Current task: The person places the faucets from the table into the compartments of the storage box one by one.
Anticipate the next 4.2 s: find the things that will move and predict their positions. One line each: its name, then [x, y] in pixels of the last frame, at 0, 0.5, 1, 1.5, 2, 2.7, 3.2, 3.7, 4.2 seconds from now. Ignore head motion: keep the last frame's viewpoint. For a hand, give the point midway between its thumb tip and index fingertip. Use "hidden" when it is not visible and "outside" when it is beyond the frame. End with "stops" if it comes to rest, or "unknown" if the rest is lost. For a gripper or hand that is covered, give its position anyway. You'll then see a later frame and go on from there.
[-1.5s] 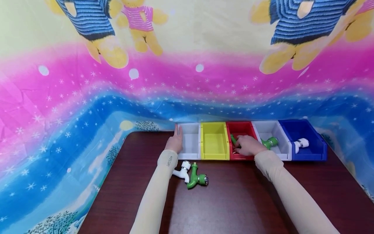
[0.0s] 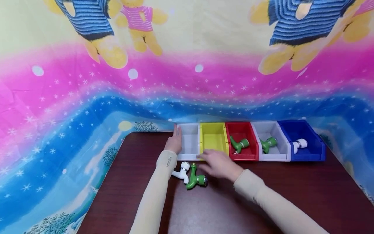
green plastic faucet: [195, 179] [196, 178] [200, 176] [200, 172] [206, 151] [210, 141] stops
right hand: [200, 162] [198, 181] [199, 185] [200, 180] [205, 158] [207, 144] [207, 145] [208, 147] [208, 149]

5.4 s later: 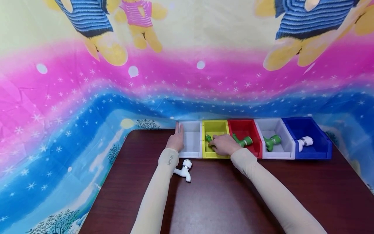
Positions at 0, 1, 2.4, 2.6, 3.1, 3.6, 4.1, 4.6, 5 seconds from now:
white plastic faucet: [185, 171] [185, 171] [185, 171] [185, 171] [185, 171] [186, 170] [187, 171] [188, 158] [191, 141]
left hand: [183, 133] [183, 133] [183, 133] [187, 132] [186, 142] [192, 176] [193, 178] [194, 165] [197, 148]
right hand: [213, 148] [214, 148] [257, 129] [256, 129] stops

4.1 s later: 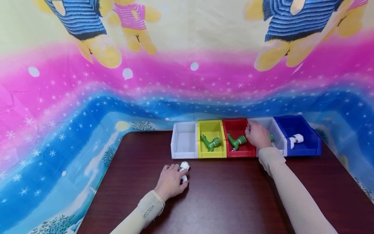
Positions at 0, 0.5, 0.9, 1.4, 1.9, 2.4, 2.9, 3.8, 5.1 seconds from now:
white plastic faucet: [183, 172] [184, 158] [186, 141] [188, 137] [187, 137] [186, 137] [187, 137] [187, 138] [187, 143]
left hand: [189, 178] [190, 164] [192, 148] [194, 143] [192, 144] [191, 143] [191, 143] [191, 145] [189, 149]

